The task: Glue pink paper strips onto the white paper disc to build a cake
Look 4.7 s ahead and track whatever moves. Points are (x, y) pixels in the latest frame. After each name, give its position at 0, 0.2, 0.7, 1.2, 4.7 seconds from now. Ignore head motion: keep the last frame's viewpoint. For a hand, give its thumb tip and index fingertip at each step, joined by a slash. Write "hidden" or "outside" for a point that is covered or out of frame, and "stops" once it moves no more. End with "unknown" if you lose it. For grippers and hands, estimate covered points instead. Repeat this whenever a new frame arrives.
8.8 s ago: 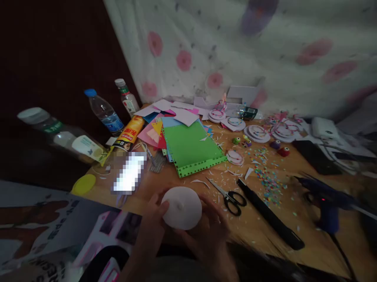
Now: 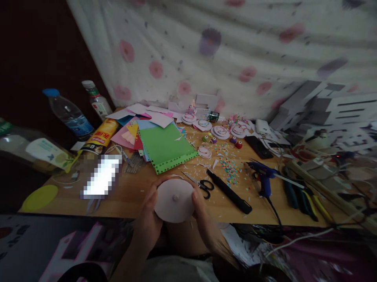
white paper disc: (175, 201) (177, 201) (178, 200) (178, 184) hidden
blue hot glue gun: (263, 175) (263, 175) (263, 175) (263, 175) (272, 171)
left hand: (161, 188)/(166, 179) (163, 190)/(170, 180) (184, 212)/(172, 179) (189, 195)/(170, 170) unknown
right hand: (193, 188)/(179, 181) (181, 196)/(181, 183) (191, 191)/(184, 184) (201, 177)/(192, 178) (268, 165)/(264, 170)

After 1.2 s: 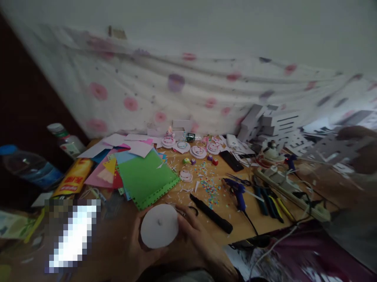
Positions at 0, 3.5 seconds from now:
right hand: (179, 215)/(174, 213) (236, 183)/(235, 186)

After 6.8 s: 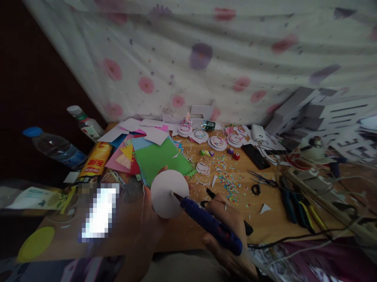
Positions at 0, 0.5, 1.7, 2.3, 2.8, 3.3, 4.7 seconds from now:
white paper disc: (170, 193) (170, 193) (170, 193) (155, 196) (164, 188) (175, 198) (161, 199)
blue hot glue gun: (209, 222) (216, 214) (264, 197) stops
small paper cake tier with pink strips: (203, 168) (203, 168) (203, 168) (202, 167) (210, 166) (196, 190) (175, 196)
left hand: (152, 180)/(171, 168) (150, 178)/(167, 166) (153, 181)/(169, 169) (137, 185)/(154, 173) (144, 184)/(153, 168) (168, 210)/(162, 173) (138, 194)/(162, 182)
right hand: (201, 243)/(207, 226) (206, 231)/(209, 225) unknown

